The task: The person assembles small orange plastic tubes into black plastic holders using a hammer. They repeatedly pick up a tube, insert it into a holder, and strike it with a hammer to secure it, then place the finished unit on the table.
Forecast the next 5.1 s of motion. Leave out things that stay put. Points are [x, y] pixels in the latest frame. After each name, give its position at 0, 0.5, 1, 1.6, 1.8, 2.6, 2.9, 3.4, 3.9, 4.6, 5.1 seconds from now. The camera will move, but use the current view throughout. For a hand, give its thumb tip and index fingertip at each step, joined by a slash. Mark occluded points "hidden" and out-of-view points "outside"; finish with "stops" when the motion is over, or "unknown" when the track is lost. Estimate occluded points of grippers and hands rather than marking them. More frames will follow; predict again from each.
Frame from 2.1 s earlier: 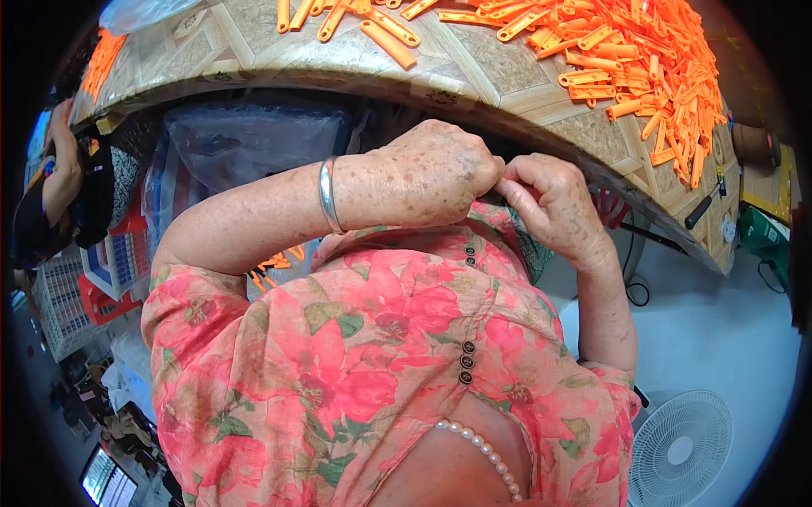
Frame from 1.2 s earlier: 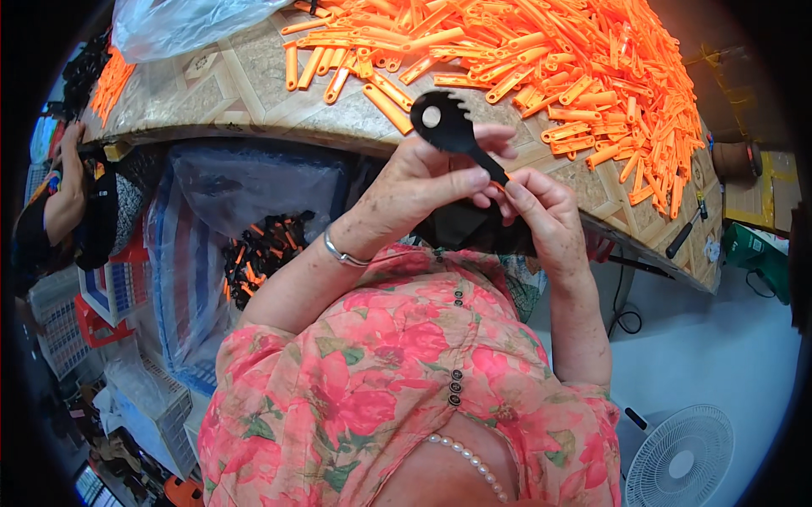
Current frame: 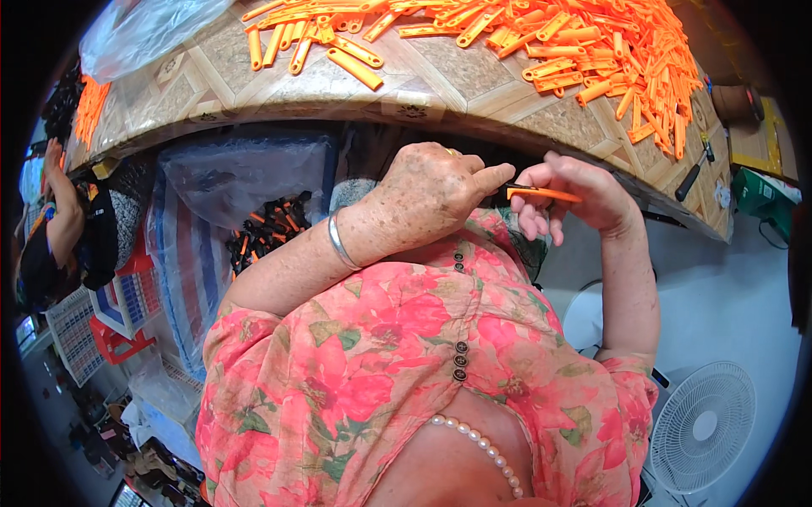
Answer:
black pasta server with orange handle: [510, 191] [473, 137] [475, 128] [473, 124] stops
small hammer with black grip: [694, 174] [693, 168] [712, 179] [548, 146] [538, 152] [540, 154] [531, 161] [570, 164] [533, 160] [550, 163] [533, 158]
left hand: [484, 193]/[502, 174] [472, 148]/[490, 145] [479, 138]/[493, 141] [477, 132]/[489, 139] stops
right hand: [547, 151]/[519, 209] [676, 156]/[694, 159] [702, 189]/[707, 179] [569, 198]/[564, 149] [565, 200]/[557, 152] [563, 212]/[555, 167] [555, 216]/[547, 170] [566, 222]/[567, 175] [552, 216]/[545, 171] [561, 220]/[559, 177] [555, 216]/[550, 169]

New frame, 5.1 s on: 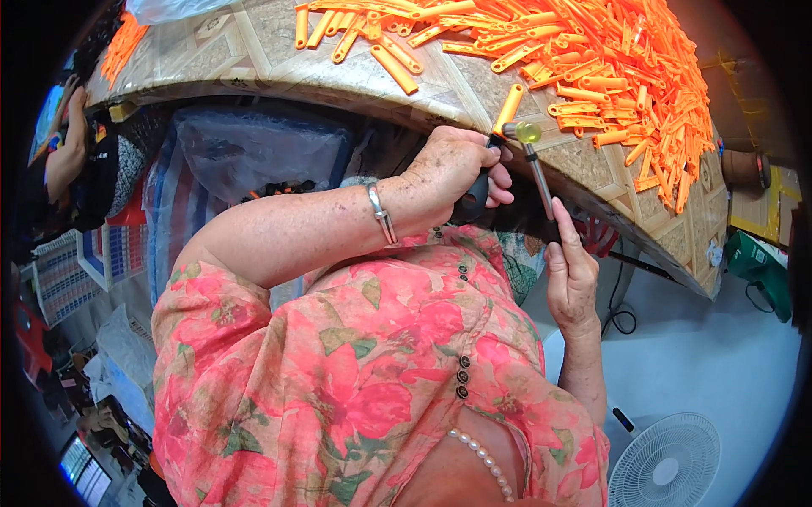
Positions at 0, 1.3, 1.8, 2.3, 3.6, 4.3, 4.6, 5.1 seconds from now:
black pasta server with orange handle: [495, 142] [545, 168] [540, 201] [560, 121] [466, 95] [462, 99] [472, 105] [475, 107]
small hammer with black grip: [543, 189] [678, 211] [673, 224] stops
left hand: [496, 152]/[506, 162] [548, 185]/[560, 191] [520, 210]/[526, 188] [515, 148]/[516, 109] [477, 107]/[492, 100] [469, 109]/[483, 103] [476, 113]/[491, 108] [483, 117]/[496, 113]
right hand: [553, 247]/[556, 203] [666, 212]/[687, 206] [564, 215]/[578, 198] [586, 184]/[604, 175] [621, 145]/[627, 129] [622, 119]/[631, 99] [617, 130]/[630, 115] [620, 111]/[629, 97]

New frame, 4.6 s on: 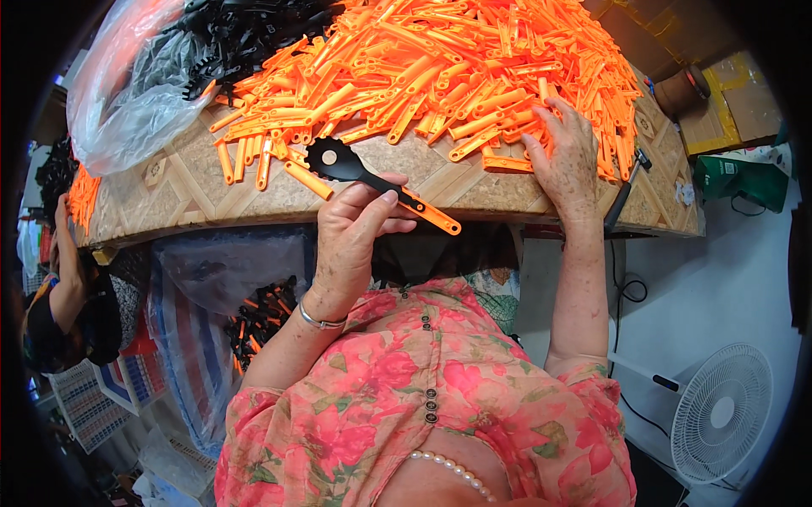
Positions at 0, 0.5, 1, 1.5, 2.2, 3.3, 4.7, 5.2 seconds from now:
black pasta server with orange handle: [381, 185] [385, 185] [362, 188] [361, 184] [352, 184] [396, 194] [434, 254] [426, 221]
orange plastic handle half: hidden hidden hidden [473, 90] [441, 134] [453, 219] [475, 228] [441, 186]
left hand: [386, 192]/[400, 179] [393, 193]/[406, 181] [373, 197]/[387, 183] [373, 194]/[386, 180] [367, 191]/[379, 174] [422, 214]/[424, 191] [398, 199]/[449, 204] [425, 232]/[439, 219]
right hand: [531, 134]/[538, 111] [523, 116]/[527, 97] [427, 55]/[440, 38] [468, 90]/[472, 87] [450, 151]/[441, 127] [452, 223]/[451, 202] [476, 224]/[474, 207] [616, 175]/[636, 161]

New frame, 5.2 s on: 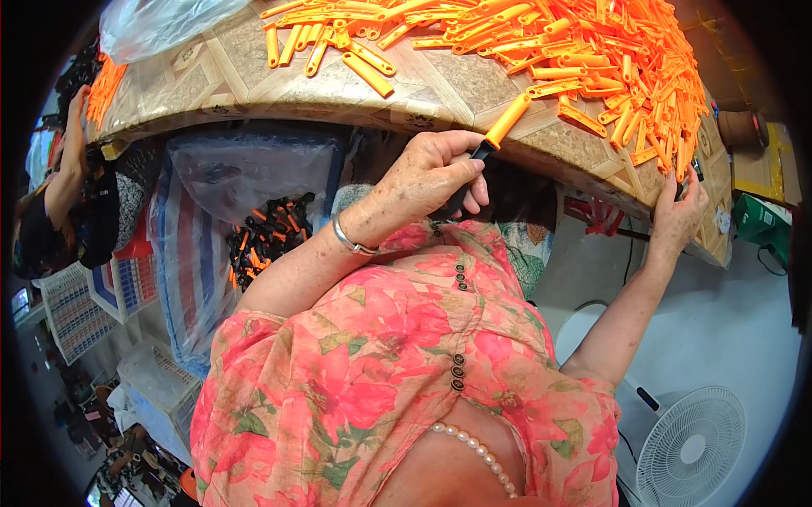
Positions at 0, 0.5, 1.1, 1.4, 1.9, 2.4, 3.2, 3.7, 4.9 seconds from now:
black pasta server with orange handle: [485, 150] [480, 142] [483, 141] [483, 141] [481, 136] [479, 132] stops
small hammer with black grip: [685, 185] [693, 193] [535, 161] [555, 168] [541, 169] [533, 168] [553, 155] [529, 166] [525, 163]
orange plastic handle half: [510, 118] [500, 109] [501, 104] [501, 107] [499, 100] [496, 95] [495, 94] [493, 92] [490, 88]
left hand: [482, 160]/[498, 153] [478, 154]/[494, 152] [480, 155]/[499, 151] [480, 154]/[499, 152] [478, 146]/[496, 151] [477, 142]/[494, 149] [482, 138]/[498, 147] stops
right hand: [670, 172]/[690, 167] [682, 195]/[698, 170] [549, 203]/[540, 153] [555, 200]/[557, 150] [551, 204]/[543, 156] [547, 201]/[541, 150] [560, 193]/[558, 139] [547, 201]/[541, 146] [541, 197]/[530, 147]

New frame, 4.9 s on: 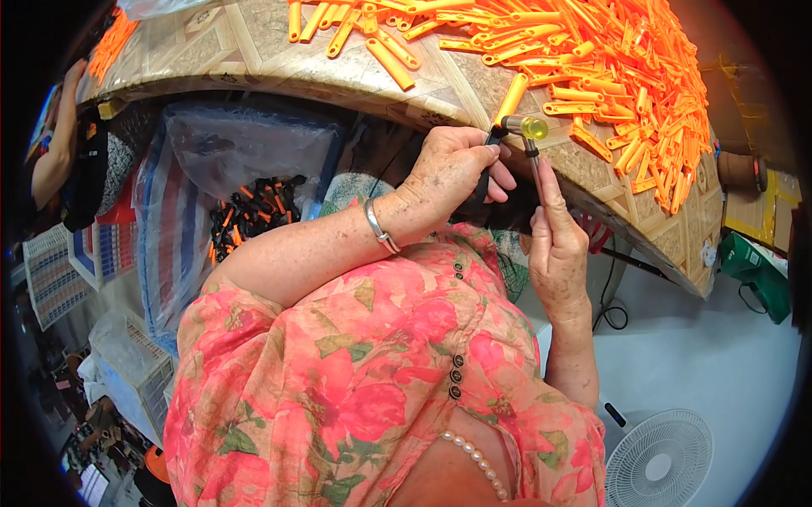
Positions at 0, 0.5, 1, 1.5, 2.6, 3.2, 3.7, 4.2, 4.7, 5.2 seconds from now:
black pasta server with orange handle: [494, 137] [494, 135] [494, 139] [534, 168] [495, 208] hidden hidden hidden hidden hidden
small hammer with black grip: [538, 177] [564, 174] [580, 181] [651, 212] [686, 235] stops
orange plastic handle half: [513, 98] [511, 101] [512, 108] [576, 138] [536, 210] hidden hidden hidden hidden hidden
orange plastic handle half: hidden hidden hidden hidden hidden hidden hidden outside outside [573, 80]
left hand: [497, 146]/[510, 155] [498, 144]/[512, 155] [496, 146]/[504, 151] [533, 182]/[550, 156] [493, 223]/[499, 202] [260, 193]/[256, 173] outside outside outside [577, 66]/[576, 69]
right hand: [544, 212]/[542, 163] [559, 211]/[571, 156] [567, 214]/[584, 166] [639, 221]/[662, 198] [505, 220]/[510, 196] [577, 170]/[571, 152] [559, 194]/[551, 183] unknown

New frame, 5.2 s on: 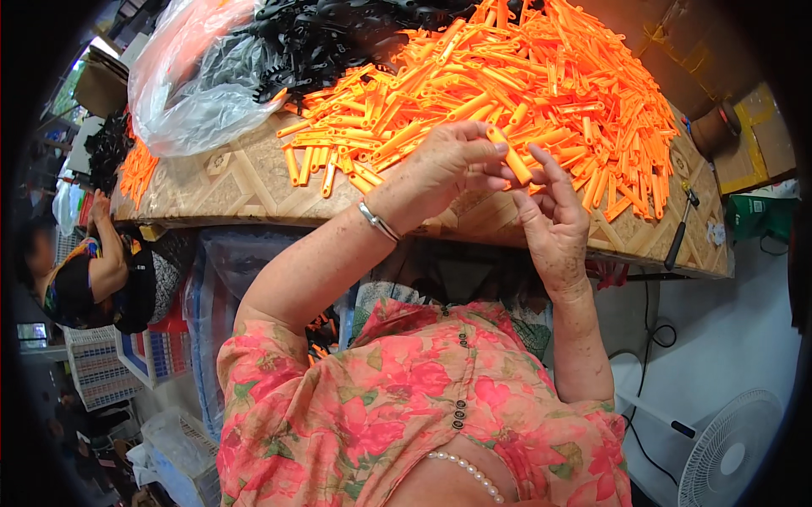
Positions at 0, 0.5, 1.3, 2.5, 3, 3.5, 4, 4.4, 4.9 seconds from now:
orange plastic handle half: [510, 155] [498, 194] [498, 182] [463, 204] stops
black pasta server head: hidden hidden hidden [483, 202] [342, 236] [320, 234] [350, 221] [342, 220] [340, 216]
orange plastic handle half: [370, 193] [370, 193] [370, 193] [370, 193] [370, 193] [395, 179] [441, 177] hidden hidden
orange plastic handle half: [373, 180] [373, 180] [373, 180] [373, 180] [373, 180] [397, 170] [439, 165] hidden hidden
left hand: [504, 144]/[507, 145] [473, 135]/[465, 115] outside/[395, 2] [460, 205]/[474, 194] [328, 235]/[333, 211] [309, 246]/[315, 210] [339, 230]/[350, 192] [335, 226]/[352, 192] [338, 219]/[347, 194]
right hand: [516, 193]/[532, 150] [512, 210]/[507, 192] [508, 206]/[512, 192] [516, 233]/[513, 218] [384, 261]/[381, 208] [409, 185]/[416, 176] [452, 164]/[452, 153] [422, 135]/[424, 124] [426, 144]/[422, 129]

